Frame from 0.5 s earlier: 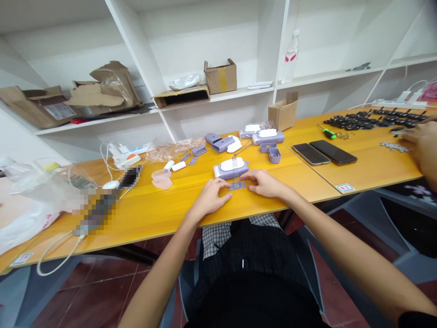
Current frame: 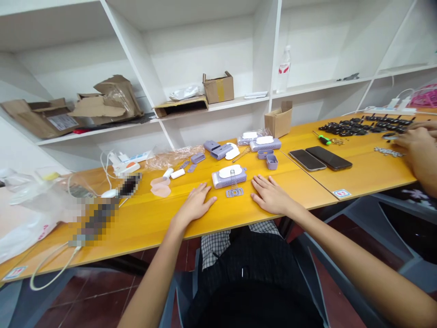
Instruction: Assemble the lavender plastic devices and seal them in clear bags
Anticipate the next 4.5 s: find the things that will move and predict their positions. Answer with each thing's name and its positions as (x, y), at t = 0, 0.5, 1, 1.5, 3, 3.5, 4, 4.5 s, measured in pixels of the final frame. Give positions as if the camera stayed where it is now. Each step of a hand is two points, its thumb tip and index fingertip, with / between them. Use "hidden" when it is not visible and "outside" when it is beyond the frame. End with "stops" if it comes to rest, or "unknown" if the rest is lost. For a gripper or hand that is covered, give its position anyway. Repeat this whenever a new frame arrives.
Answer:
small lavender plate with coil spring: (235, 192) (235, 192) (235, 192) (238, 190) (236, 206) (233, 202) stops
hollow lavender end cap: (272, 161) (272, 161) (272, 161) (271, 160) (251, 169) (245, 175) stops
left hand: (214, 198)/(210, 188) (217, 197)/(212, 185) (218, 195)/(217, 189) (239, 184)/(234, 174) (246, 193)/(241, 202) (243, 188)/(244, 195) (242, 188)/(245, 196) (238, 184)/(241, 192)
right hand: (252, 194)/(250, 182) (252, 194)/(249, 181) (252, 194)/(249, 182) (269, 162)/(276, 162) (260, 173)/(247, 167) (255, 177)/(241, 172) (251, 179)/(240, 174) (250, 178)/(240, 170)

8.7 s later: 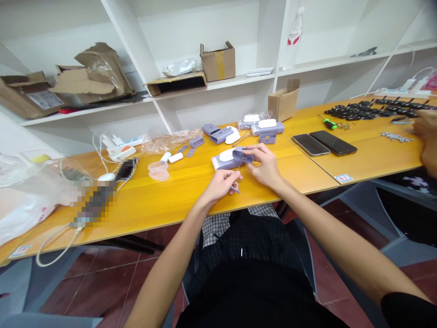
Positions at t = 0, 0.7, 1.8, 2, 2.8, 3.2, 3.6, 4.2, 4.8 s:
left hand: (240, 172)/(242, 181) (240, 173)/(241, 182) (238, 172)/(241, 181) (240, 173)/(242, 183) (238, 171)/(240, 177) (237, 170)/(240, 176) (237, 169)/(240, 173) stops

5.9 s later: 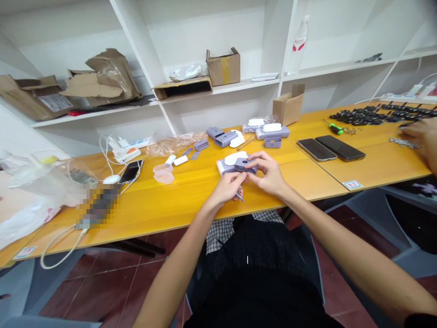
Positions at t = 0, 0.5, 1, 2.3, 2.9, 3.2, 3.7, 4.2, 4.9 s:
small lavender plate with coil spring: (240, 196) (238, 197) (237, 198) (255, 159) (257, 156) (258, 160) hidden hidden hidden
lavender device body with white oval top: (233, 162) (233, 162) (233, 162) (234, 162) (235, 160) (237, 164) (242, 167) stops
hollow lavender end cap: (246, 167) (252, 171) (252, 172) (285, 153) (282, 154) (281, 154) (266, 163) stops
left hand: (246, 173)/(248, 183) (247, 176)/(248, 187) (248, 176)/(246, 189) (231, 176)/(226, 156) (232, 175)/(228, 153) (234, 178)/(230, 156) (238, 182)/(235, 159) stops
right hand: (247, 173)/(246, 169) (253, 172)/(247, 165) (244, 172)/(243, 172) (282, 142)/(288, 145) (280, 143)/(285, 146) (278, 143)/(283, 146) (263, 153)/(266, 154) (262, 152)/(264, 153) (259, 158)/(265, 155)

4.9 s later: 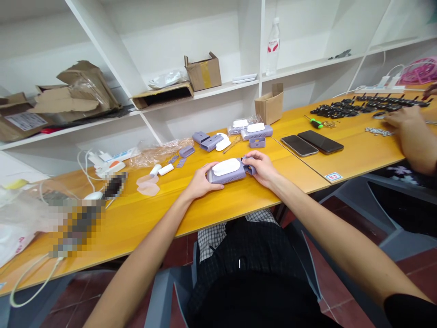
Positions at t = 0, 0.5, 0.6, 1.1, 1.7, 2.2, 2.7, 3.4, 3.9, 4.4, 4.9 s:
right hand: (241, 161)/(247, 157) (243, 160)/(250, 158) (243, 158)/(251, 156) (247, 152)/(256, 154) (247, 155)/(256, 154) (250, 155)/(257, 152) (242, 162)/(251, 155) (244, 158)/(240, 151) (236, 162)/(238, 159) stops

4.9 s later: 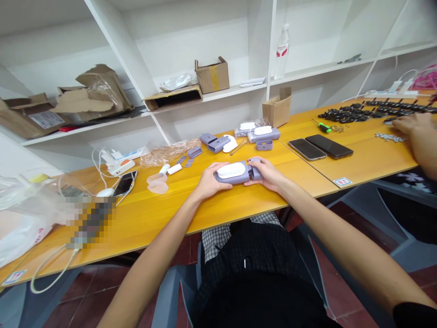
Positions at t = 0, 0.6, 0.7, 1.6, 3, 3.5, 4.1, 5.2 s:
right hand: (247, 162)/(250, 161) (247, 168)/(249, 162) (247, 168)/(249, 162) (245, 166)/(246, 163) (244, 168)/(249, 163) (246, 162)/(248, 164) (244, 178)/(243, 157) (252, 188)/(249, 167)

